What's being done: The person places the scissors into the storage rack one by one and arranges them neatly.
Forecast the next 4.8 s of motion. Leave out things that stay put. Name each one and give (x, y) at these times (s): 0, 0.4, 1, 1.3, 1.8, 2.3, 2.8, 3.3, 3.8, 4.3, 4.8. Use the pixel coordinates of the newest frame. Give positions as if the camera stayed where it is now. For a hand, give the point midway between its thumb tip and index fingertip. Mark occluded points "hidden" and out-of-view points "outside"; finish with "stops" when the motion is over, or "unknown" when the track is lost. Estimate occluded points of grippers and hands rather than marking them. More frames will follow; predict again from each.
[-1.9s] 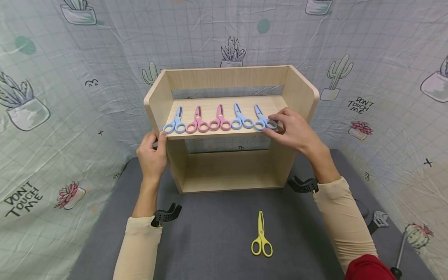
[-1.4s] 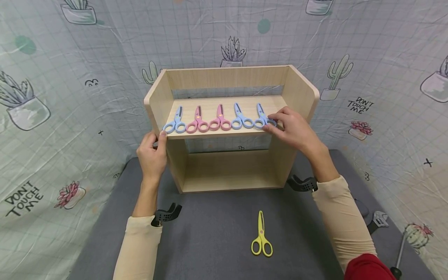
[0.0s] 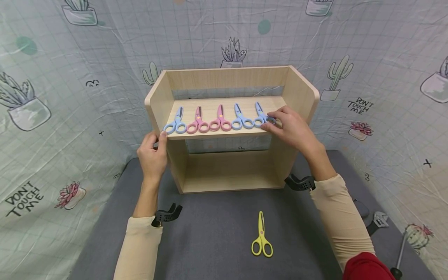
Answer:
right hand: (264, 121) (265, 120) (271, 131) (271, 150) (275, 180) (274, 205) (268, 227) (260, 241) (258, 244) (261, 241) (262, 241)

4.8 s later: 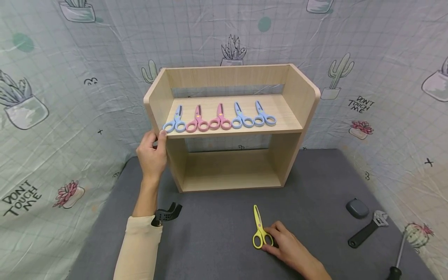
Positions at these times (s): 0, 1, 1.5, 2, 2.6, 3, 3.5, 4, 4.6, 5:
yellow scissors: (260, 229) (260, 231) (256, 233) (256, 230) (256, 215) (259, 204) (265, 188) (274, 167) (286, 142) (288, 129)
right hand: (261, 240) (262, 239) (259, 242) (258, 240) (260, 226) (262, 215) (269, 201) (280, 180) (291, 154) (293, 140)

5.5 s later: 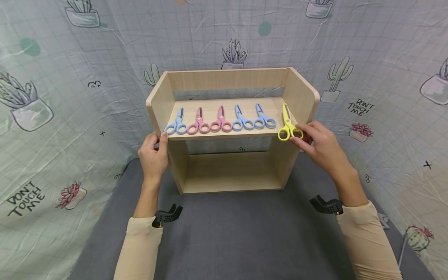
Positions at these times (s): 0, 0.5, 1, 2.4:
yellow scissors: (288, 125) (286, 125) (285, 122) (283, 117)
right hand: (293, 136) (292, 132) (293, 130) (293, 124)

